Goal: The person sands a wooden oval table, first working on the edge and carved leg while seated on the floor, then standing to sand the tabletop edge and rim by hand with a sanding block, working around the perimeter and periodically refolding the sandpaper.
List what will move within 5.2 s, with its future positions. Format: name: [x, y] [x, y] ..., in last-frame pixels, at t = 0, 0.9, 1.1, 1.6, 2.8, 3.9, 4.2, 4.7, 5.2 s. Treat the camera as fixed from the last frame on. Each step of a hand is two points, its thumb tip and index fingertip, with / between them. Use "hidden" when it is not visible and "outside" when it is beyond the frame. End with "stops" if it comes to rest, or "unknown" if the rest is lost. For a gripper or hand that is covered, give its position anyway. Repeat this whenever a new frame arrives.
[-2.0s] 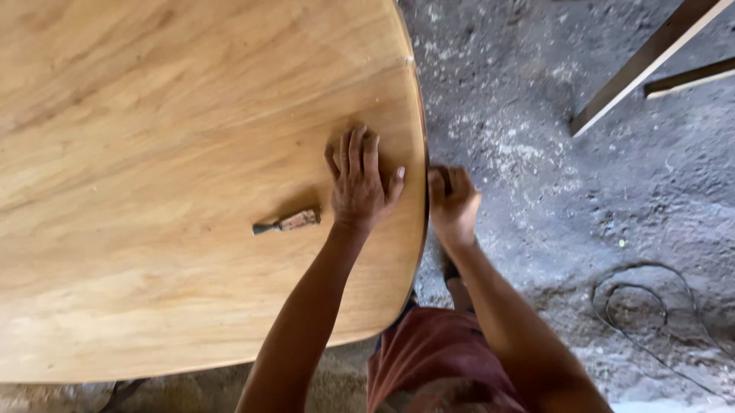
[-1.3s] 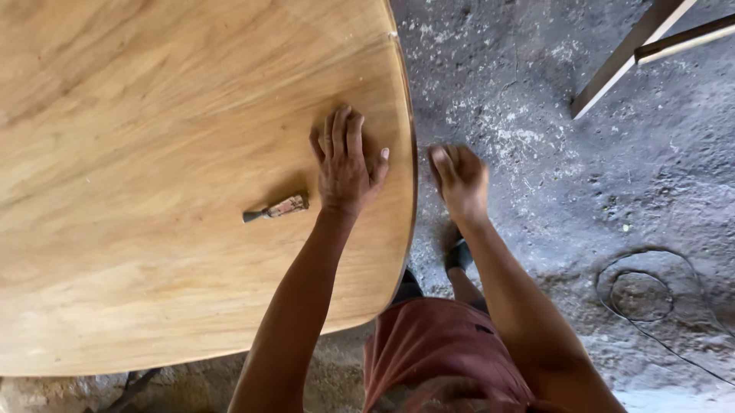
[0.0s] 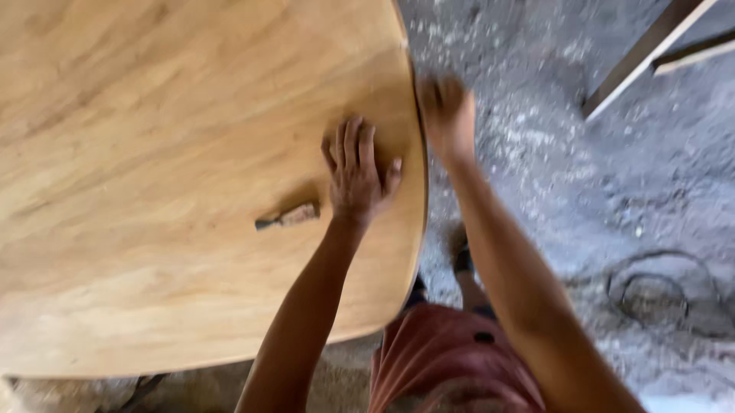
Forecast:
folded brown sandpaper: [423, 94] [471, 339] [554, 394] outside outside outside outside [484, 323] [409, 205]
left hand: [397, 158]/[369, 124] [414, 164]/[388, 126] [409, 279]/[421, 257] [342, 321]/[338, 313] outside outside outside [438, 310]/[431, 291] [367, 127]/[331, 100]
right hand: [417, 63]/[422, 77] [459, 338]/[463, 327] [549, 389]/[546, 394] outside outside outside outside [478, 322]/[467, 315] [414, 204]/[411, 209]

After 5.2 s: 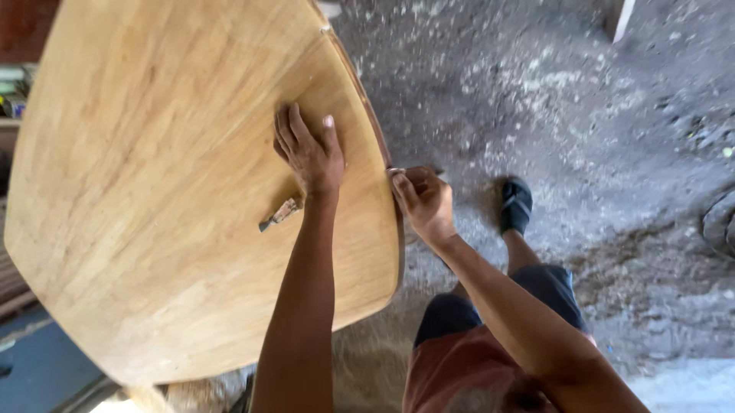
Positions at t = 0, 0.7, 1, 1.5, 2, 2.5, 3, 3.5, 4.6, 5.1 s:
folded brown sandpaper: [400, 180] [385, 117] [372, 84] [336, 27] [382, 107] [400, 162] [373, 89] [343, 44] [405, 181] [398, 145]
left hand: [331, 114]/[291, 100] [344, 124]/[299, 108] [348, 130]/[302, 113] [350, 128]/[303, 112] [347, 127]/[303, 111] [345, 127]/[299, 110] [347, 128]/[300, 111] [346, 126]/[300, 110] [342, 111]/[295, 96] [345, 109]/[299, 97]
right hand: [403, 178]/[403, 184] [392, 114]/[393, 128] [381, 96]/[381, 101] [349, 35]/[354, 44] [377, 92]/[377, 101] [381, 96]/[383, 109] [368, 82]/[380, 101] [352, 62]/[368, 80] [401, 152]/[405, 166] [396, 152]/[404, 167]

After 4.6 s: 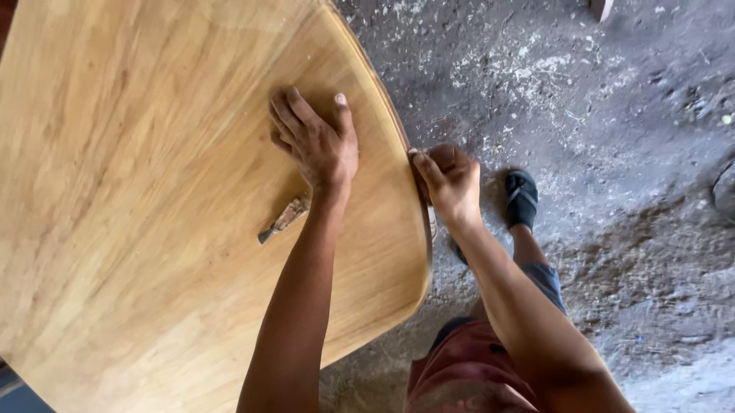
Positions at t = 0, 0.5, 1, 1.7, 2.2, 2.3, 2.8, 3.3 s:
folded brown sandpaper: [418, 168] [406, 129] [417, 142] [401, 104] [428, 169] [410, 127] [402, 113] outside
right hand: [412, 136]/[416, 151] [405, 136]/[415, 152] [410, 129]/[420, 145] [404, 115]/[409, 127] [415, 132]/[416, 132] [413, 133]/[415, 136] [402, 111]/[406, 118] outside/[418, 7]

